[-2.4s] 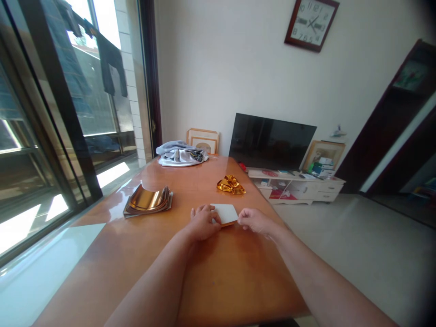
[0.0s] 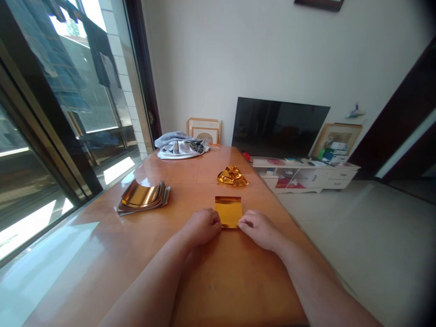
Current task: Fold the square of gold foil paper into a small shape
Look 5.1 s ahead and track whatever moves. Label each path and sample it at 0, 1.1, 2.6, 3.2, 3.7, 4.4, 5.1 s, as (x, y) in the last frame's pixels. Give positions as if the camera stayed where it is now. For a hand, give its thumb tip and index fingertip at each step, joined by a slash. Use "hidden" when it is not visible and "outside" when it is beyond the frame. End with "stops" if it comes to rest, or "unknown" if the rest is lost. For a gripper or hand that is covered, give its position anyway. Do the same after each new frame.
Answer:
left hand: (218, 226)/(217, 230) (218, 223)/(212, 230) (218, 225)/(212, 228) (220, 226)/(235, 227) stops
right hand: (242, 224)/(242, 231) (245, 224)/(249, 229) (245, 226)/(248, 229) (245, 226)/(248, 229) (244, 225)/(248, 228) (243, 230)/(236, 226) (246, 233)/(240, 221)

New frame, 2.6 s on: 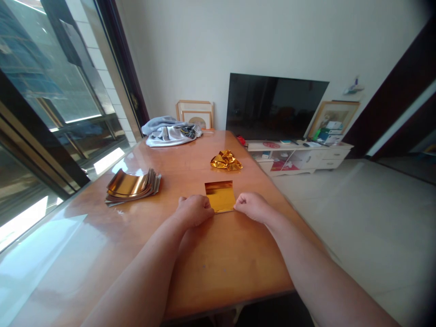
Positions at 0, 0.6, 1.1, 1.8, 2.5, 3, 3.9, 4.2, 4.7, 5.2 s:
left hand: (211, 210)/(205, 213) (213, 210)/(228, 210) (218, 212)/(229, 213) (216, 212)/(228, 212) (217, 211)/(227, 212) (209, 211)/(219, 212) (204, 213)/(211, 212) (205, 212)/(211, 212) (213, 211)/(210, 212) (212, 212)/(212, 210)
right hand: (238, 209)/(241, 211) (238, 208)/(241, 211) (237, 207)/(241, 210) (236, 213)/(229, 209) (238, 215)/(233, 204) (224, 221)/(225, 214) (205, 240)/(214, 215) (201, 251)/(209, 219) (207, 254)/(211, 221) (217, 227)/(219, 211)

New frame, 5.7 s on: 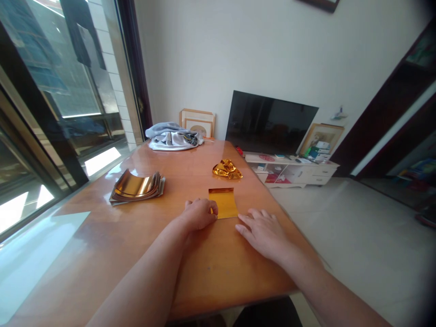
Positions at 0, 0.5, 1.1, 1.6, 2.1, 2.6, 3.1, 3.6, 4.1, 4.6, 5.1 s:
square of gold foil paper with white back: (223, 204) (223, 204) (225, 196) (220, 186) (218, 186) (230, 202) (223, 207) stops
left hand: (216, 217)/(216, 216) (214, 217)/(214, 216) (210, 200)/(208, 199) (216, 193)/(211, 199) (208, 192)/(207, 194) (216, 212)/(219, 215) (221, 219)/(220, 223) (223, 219)/(221, 222) (215, 222)/(217, 225) (212, 219)/(211, 225) (211, 216)/(207, 221)
right hand: (240, 226)/(239, 218) (237, 201)/(237, 200) (236, 189)/(238, 193) (233, 188)/(235, 190) (233, 193)/(236, 195) (242, 185)/(236, 187) (240, 185)/(238, 184) (238, 222)/(236, 219) (239, 221)/(236, 222) (235, 218)/(238, 220) (236, 216)/(239, 218)

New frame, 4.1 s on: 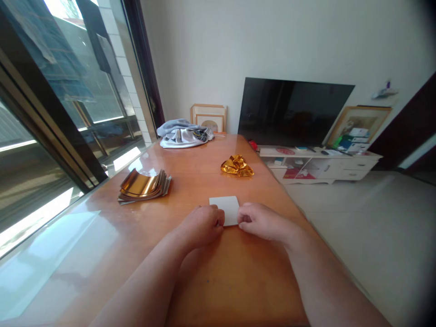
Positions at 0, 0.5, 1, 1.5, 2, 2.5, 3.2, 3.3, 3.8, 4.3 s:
left hand: (217, 227)/(220, 230) (215, 223)/(213, 229) (214, 219)/(210, 225) (214, 219)/(209, 225) stops

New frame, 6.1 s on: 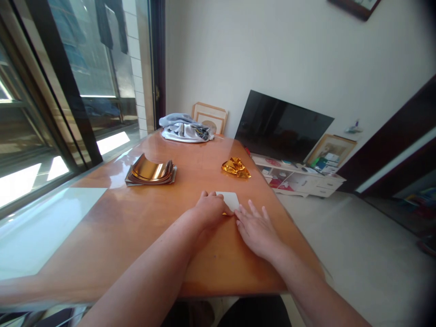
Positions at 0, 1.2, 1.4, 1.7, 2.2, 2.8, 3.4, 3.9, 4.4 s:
left hand: (227, 215)/(233, 216) (218, 214)/(227, 216) (214, 214)/(225, 216) (208, 215)/(217, 216) (205, 215)/(211, 214) (219, 215)/(225, 215) (220, 214)/(225, 218) (213, 194)/(218, 195) (214, 188)/(214, 188)
right hand: (240, 222)/(235, 212) (239, 226)/(231, 215) (237, 226)/(230, 215) (235, 226)/(227, 214) (232, 227)/(219, 215) (232, 229)/(216, 217) (245, 204)/(237, 204) (224, 202)/(225, 190) (233, 194)/(234, 192)

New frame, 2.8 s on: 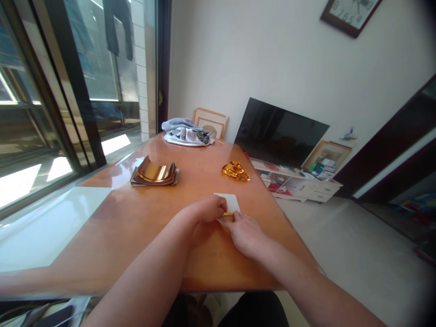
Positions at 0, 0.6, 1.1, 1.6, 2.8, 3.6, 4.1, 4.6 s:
square of gold foil paper with white back: (228, 204) (228, 202) (226, 205) (230, 200) (230, 214) (228, 214) (226, 207) (226, 206)
left hand: (219, 214)/(226, 215) (221, 213)/(225, 218) (214, 195)/(218, 195) (215, 189)/(215, 188) (215, 201)/(222, 191) (220, 202)/(223, 208) (227, 199)/(221, 206) (219, 206)/(220, 208)
right hand: (232, 227)/(217, 216) (244, 204)/(237, 205) (224, 203)/(225, 191) (233, 195)/(234, 193) (249, 226)/(235, 215) unknown

